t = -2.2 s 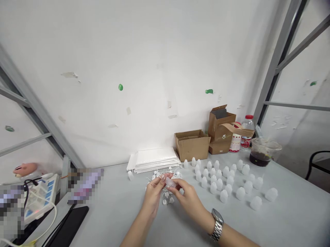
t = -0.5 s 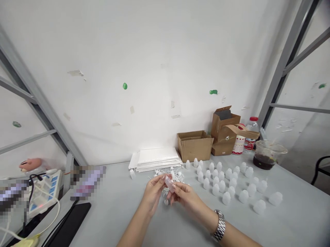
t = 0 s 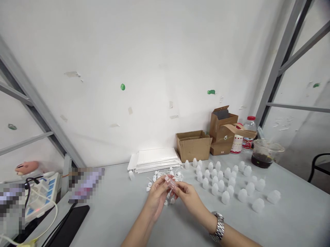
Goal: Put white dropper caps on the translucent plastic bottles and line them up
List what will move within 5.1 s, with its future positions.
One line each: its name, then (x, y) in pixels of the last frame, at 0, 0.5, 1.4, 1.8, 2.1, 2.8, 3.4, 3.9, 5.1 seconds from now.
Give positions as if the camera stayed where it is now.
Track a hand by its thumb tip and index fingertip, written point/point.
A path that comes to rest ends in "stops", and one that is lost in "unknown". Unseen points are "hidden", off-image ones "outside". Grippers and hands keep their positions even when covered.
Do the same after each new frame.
translucent plastic bottle: (171, 184) (172, 185) (170, 184) (170, 184) (179, 175) (177, 176) (170, 186) (171, 186) (170, 183)
white dropper cap: hidden hidden hidden hidden hidden (162, 191) (164, 181) (168, 182) (167, 179)
left hand: (170, 180)/(172, 177) (171, 179)/(173, 175) (170, 180)/(174, 175) (168, 177)/(173, 174) (171, 192)/(165, 179) (165, 191)/(167, 195) (163, 176)/(163, 175) stops
right hand: (171, 185)/(169, 192) (171, 187)/(168, 188) (171, 185)/(170, 195) (173, 184)/(169, 195) (182, 174)/(179, 184) (179, 175)/(177, 186) (169, 190)/(172, 193) (171, 191)/(172, 189) (171, 186)/(171, 192)

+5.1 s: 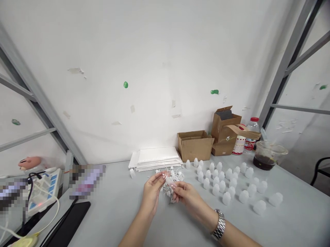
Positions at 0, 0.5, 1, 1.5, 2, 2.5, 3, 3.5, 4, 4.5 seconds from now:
left hand: (166, 176)/(165, 172) (167, 176)/(167, 174) (167, 177)/(166, 175) (167, 178)/(165, 177) (165, 176)/(164, 174) (166, 176)/(165, 175) (169, 179)/(168, 175) (171, 181)/(173, 184) (169, 182)/(173, 189) (169, 180)/(171, 187)
right hand: (172, 185)/(172, 191) (177, 178)/(173, 198) (174, 183)/(175, 192) (170, 188)/(174, 188) (172, 185)/(173, 185) (172, 184)/(172, 187) (178, 180)/(177, 196) (179, 177)/(181, 193) (179, 179)/(184, 197) (174, 183)/(173, 191)

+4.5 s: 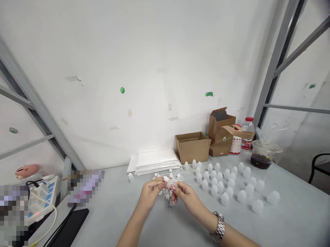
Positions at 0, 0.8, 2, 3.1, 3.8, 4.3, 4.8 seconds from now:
translucent plastic bottle: (173, 185) (171, 185) (175, 184) (171, 186) (170, 192) (170, 188) (173, 191)
left hand: (167, 183)/(169, 190) (162, 176)/(168, 176) (169, 182)/(170, 183) (165, 179)/(170, 177) (167, 181)/(171, 179) (168, 181)/(170, 178) (169, 182)/(172, 180)

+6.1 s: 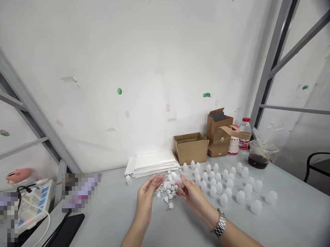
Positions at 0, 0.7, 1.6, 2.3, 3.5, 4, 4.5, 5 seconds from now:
translucent plastic bottle: (177, 180) (169, 187) (168, 185) (168, 186) (122, 187) (120, 194) (118, 202) (121, 196)
white dropper cap: (173, 175) (166, 184) (166, 184) (167, 184) (122, 184) (119, 194) (115, 209) (120, 191)
translucent plastic bottle: (198, 179) (198, 179) (198, 179) (198, 179) (198, 179) (189, 189) (179, 200) (166, 214)
left hand: (156, 177)/(160, 174) (157, 177)/(158, 175) (160, 179)/(163, 178) (162, 181)/(164, 180) (126, 183)/(125, 182) (127, 173)/(117, 168) (159, 190)/(156, 187) (122, 197)/(118, 198)
right hand: (181, 173)/(185, 190) (172, 184)/(176, 198) (174, 184)/(175, 195) (175, 186)/(174, 194) (170, 189)/(170, 201) (194, 169)/(196, 170) (199, 173)/(197, 178) (166, 205)/(169, 206)

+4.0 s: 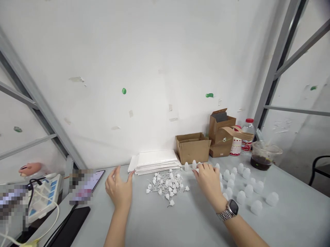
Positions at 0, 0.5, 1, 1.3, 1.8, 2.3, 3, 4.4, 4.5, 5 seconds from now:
translucent plastic bottle: (124, 189) (122, 197) (124, 192) (125, 182) (122, 186) (124, 183) (128, 181) stops
white dropper cap: (123, 190) (119, 204) (123, 187) (125, 179) (124, 185) (124, 180) stops
translucent plastic bottle: (190, 187) (180, 198) (168, 210) hidden hidden hidden hidden (161, 219) (163, 212) (172, 186)
small thin translucent cap piece: hidden hidden hidden hidden hidden hidden hidden (160, 183) (160, 181) (156, 175)
left hand: (131, 170)/(121, 165) (160, 187)/(158, 184) (125, 192)/(122, 194) (128, 180)/(124, 181) (123, 185)/(122, 179) (128, 180)/(122, 175) (132, 178)/(128, 175) (161, 185)/(163, 181) (161, 182)/(162, 178) (156, 175)/(158, 173)
right hand: (195, 168)/(198, 169) (200, 173)/(198, 177) (167, 202)/(170, 202) (161, 221)/(163, 214) (162, 221)/(156, 220) (163, 221)/(164, 225) (152, 232)/(153, 234) (163, 214)/(162, 216) (164, 209)/(161, 210) (169, 188)/(169, 187)

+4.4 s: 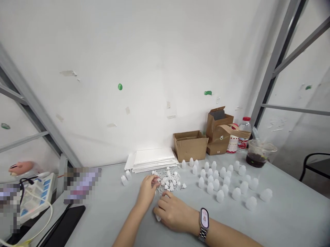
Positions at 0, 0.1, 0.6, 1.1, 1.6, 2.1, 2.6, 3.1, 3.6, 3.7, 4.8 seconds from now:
translucent plastic bottle: (158, 216) (160, 209) (169, 184) (165, 186) stops
small thin translucent cap piece: (157, 180) (157, 178) (154, 173) (161, 178) (163, 179) stops
left hand: (158, 183)/(160, 179) (158, 180)/(159, 176) (154, 172)/(155, 171) (161, 175)/(164, 176) (165, 178)/(166, 177) (163, 178)/(168, 177) (164, 179)/(169, 176) (162, 177)/(167, 176) (162, 177)/(167, 176) (163, 178)/(168, 177) (164, 179)/(170, 179)
right hand: (160, 211)/(159, 213) (161, 206)/(158, 207) (166, 185)/(166, 185) (164, 191)/(166, 195) (164, 189)/(164, 188) (165, 186)/(162, 194) (166, 189)/(166, 188) (165, 186)/(166, 194) (167, 190)/(166, 189) (167, 191)/(166, 190) (165, 186)/(167, 195)

